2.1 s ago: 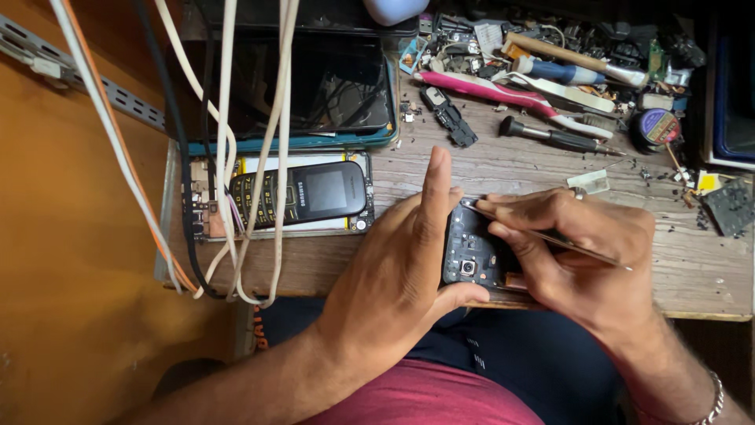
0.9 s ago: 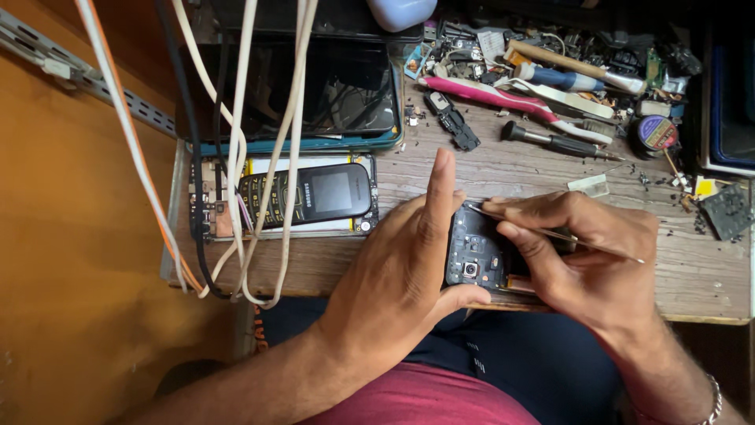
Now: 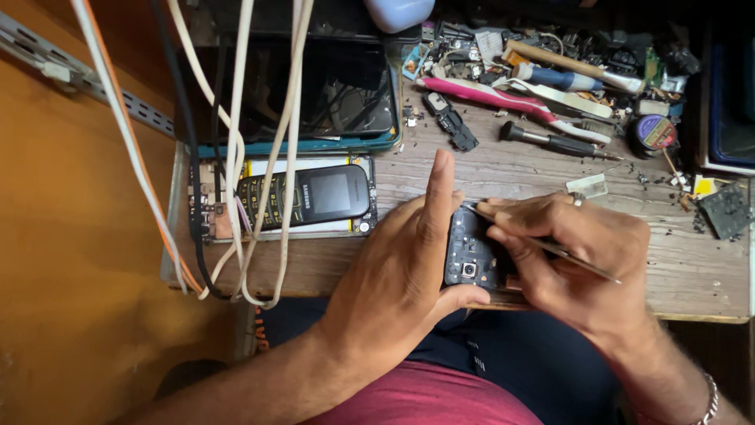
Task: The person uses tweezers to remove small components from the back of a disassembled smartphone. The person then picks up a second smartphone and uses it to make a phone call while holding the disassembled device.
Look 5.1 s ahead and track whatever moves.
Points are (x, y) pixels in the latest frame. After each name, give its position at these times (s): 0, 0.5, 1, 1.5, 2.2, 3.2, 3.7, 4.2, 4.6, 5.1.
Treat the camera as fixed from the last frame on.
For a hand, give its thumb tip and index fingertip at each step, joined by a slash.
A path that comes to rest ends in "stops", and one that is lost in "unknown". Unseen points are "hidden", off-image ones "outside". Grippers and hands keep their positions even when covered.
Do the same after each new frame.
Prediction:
disassembled black smartphone: (499, 253) (505, 252) (505, 253) (531, 255) (571, 251) (671, 274) (570, 249) (508, 261) outside outside
curved metal tweezers: (543, 244) (551, 239) (542, 242) (580, 239) (681, 358) (679, 381) (690, 373) outside outside outside
left hand: (488, 312)/(445, 164) (489, 310)/(443, 163) (490, 306)/(441, 164) (494, 307)/(438, 156) (503, 217)/(483, 201) (726, 252)/(730, 226) (525, 294)/(564, 189) (464, 299)/(460, 235) outside outside
right hand: (503, 229)/(513, 229) (502, 224)/(512, 221) (510, 234)/(510, 228) (530, 231)/(538, 221) (616, 319)/(649, 312) (615, 347)/(658, 339) (621, 342)/(672, 334) (687, 374)/(722, 362) outside outside

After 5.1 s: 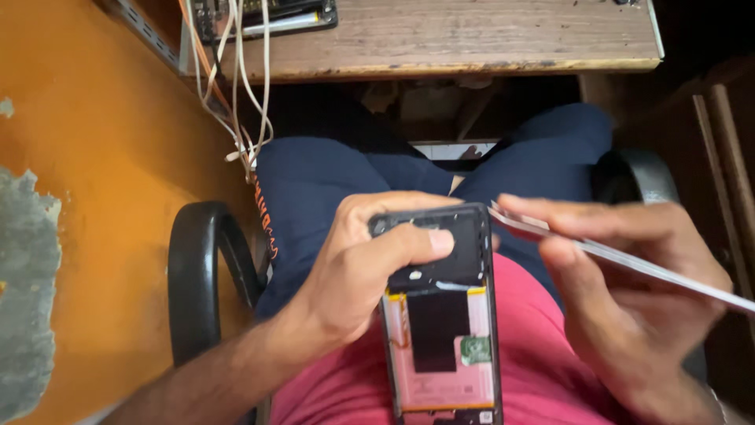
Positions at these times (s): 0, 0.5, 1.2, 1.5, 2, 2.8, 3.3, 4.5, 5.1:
disassembled black smartphone: (439, 321) (438, 329) (456, 361) (452, 347) (444, 344) (453, 344) (457, 364) (457, 368) (462, 319)
curved metal tweezers: (625, 260) (619, 291) (639, 341) (654, 324) (628, 336) (652, 333) (681, 337) (686, 325) (669, 297)
left hand: (445, 241)/(481, 217) (380, 188)/(499, 207) (410, 231)/(519, 240) (402, 223)/(513, 230) (403, 223)/(507, 231) (409, 219)/(519, 228) (418, 218)/(536, 227) (414, 220)/(534, 229) (426, 191)/(530, 204)
right hand: (556, 239)/(577, 221) (561, 259)/(583, 251) (553, 283)/(582, 278) (566, 274)/(587, 269) (540, 270)/(566, 272) (555, 273)/(586, 265) (582, 271)/(607, 267) (583, 288)/(607, 268) (585, 270)/(603, 252)

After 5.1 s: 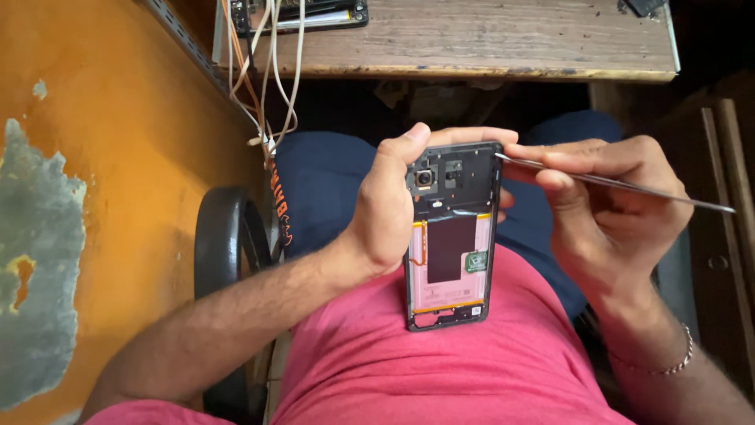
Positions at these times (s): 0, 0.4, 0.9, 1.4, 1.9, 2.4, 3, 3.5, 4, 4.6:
disassembled black smartphone: (452, 236) (451, 235) (454, 238) (455, 237) (455, 234) (451, 236) (459, 236) (463, 237) (453, 239) (440, 254)
curved metal tweezers: (616, 183) (602, 192) (592, 193) (572, 185) (607, 185) (568, 130) (513, 120) (511, 140) (582, 134) (519, 149)
left hand: (416, 123)/(505, 137) (418, 125)/(509, 139) (427, 132)/(511, 143) (425, 125)/(513, 139) (423, 115)/(514, 130) (416, 121)/(485, 145) (389, 138)/(440, 158) (418, 135)/(463, 168) (420, 125)/(509, 162) (419, 139)/(497, 190)
right hand: (548, 169)/(564, 159) (531, 164)/(559, 160) (525, 158)/(546, 155) (518, 163)/(522, 148) (571, 173)/(574, 149) (496, 129)/(485, 99) (457, 145)/(466, 123) (466, 160)/(470, 140) (501, 148)/(506, 131) (451, 206)/(437, 167)

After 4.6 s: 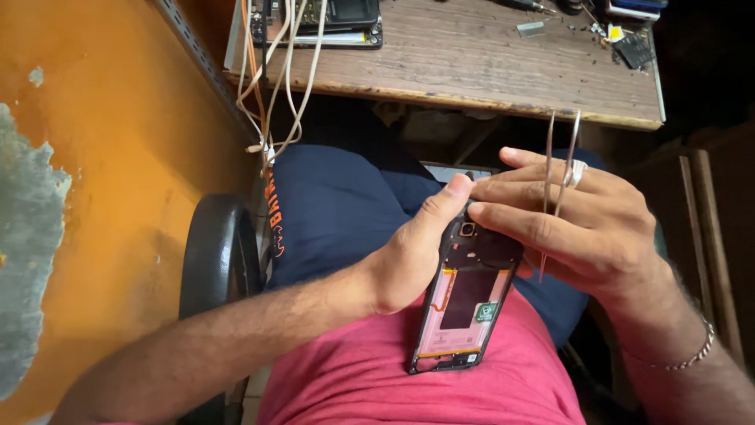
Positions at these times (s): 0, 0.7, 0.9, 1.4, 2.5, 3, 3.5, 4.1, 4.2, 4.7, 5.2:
curved metal tweezers: (557, 197) (551, 196) (552, 198) (564, 198) (745, 226) (649, 236) (567, 204) (657, 238) (633, 239) (606, 249) (608, 245)
left hand: (449, 175)/(519, 229) (460, 179)/(529, 237) (456, 177)/(529, 228) (456, 179)/(522, 238) (447, 167)/(535, 200) (442, 169)/(530, 193) (440, 173)/(520, 188) (433, 170)/(518, 187) (433, 170)/(519, 187) (436, 176)/(520, 195) (434, 181)/(507, 203)
right hand: (484, 245)/(475, 207) (491, 247)/(490, 211) (495, 231)/(490, 207) (512, 225)/(504, 211) outside/(712, 201) (609, 222)/(601, 192) (533, 186)/(539, 181) (747, 243)/(626, 169) (647, 220)/(617, 174) (543, 230)/(558, 203) (537, 214)/(544, 205)

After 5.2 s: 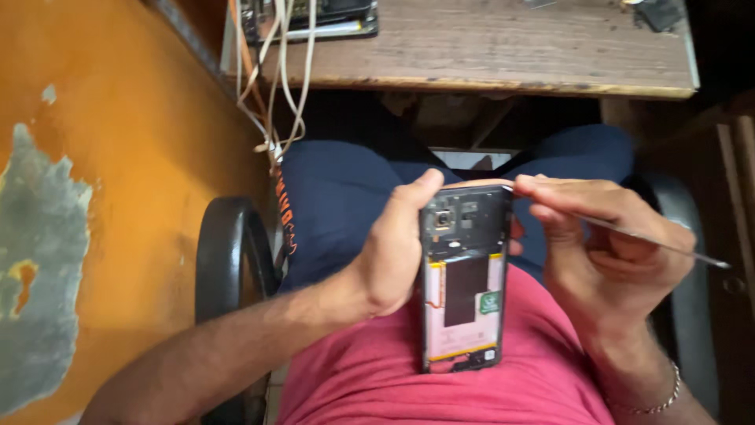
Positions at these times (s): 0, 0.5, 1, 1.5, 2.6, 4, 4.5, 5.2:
curved metal tweezers: (616, 228) (602, 224) (638, 215) (635, 229) (631, 250) (609, 263) (594, 256) (601, 245)
left hand: (430, 167)/(510, 187) (437, 168)/(516, 196) (438, 166)/(519, 201) (435, 164)/(517, 206) (430, 175)/(517, 209) (430, 175)/(512, 208) (434, 177)/(511, 210) (423, 172)/(505, 201)
right hand: (538, 197)/(545, 188) (534, 187)/(534, 187) (563, 195)/(565, 192) (559, 192)/(562, 191) (559, 198)/(567, 202) (552, 203)/(552, 208) (540, 206)/(537, 206) (538, 205)/(543, 201)

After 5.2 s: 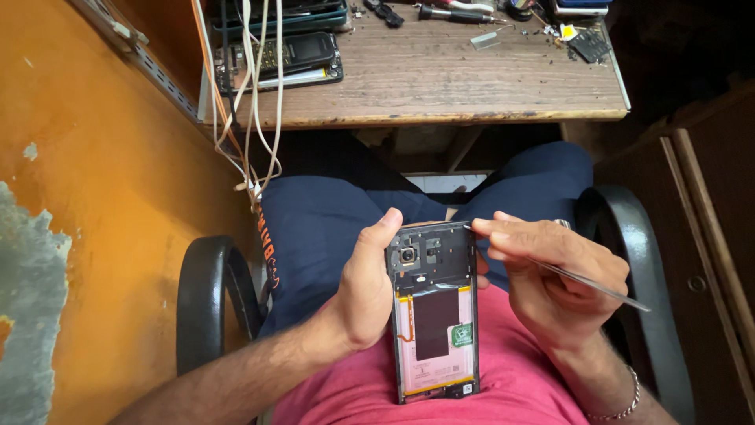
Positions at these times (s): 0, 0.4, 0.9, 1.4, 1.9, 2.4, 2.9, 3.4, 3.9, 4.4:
curved metal tweezers: (557, 269) (558, 276) (572, 269) (571, 275) (563, 269) (571, 271) (570, 273) (566, 267) (568, 258) (569, 265)
left hand: (392, 213)/(471, 232) (400, 216)/(478, 240) (396, 214)/(476, 245) (403, 218)/(481, 250) (403, 220)/(481, 247) (399, 216)/(479, 245) (399, 217)/(477, 246) (407, 221)/(482, 247) (402, 215)/(478, 249) (397, 214)/(475, 241)

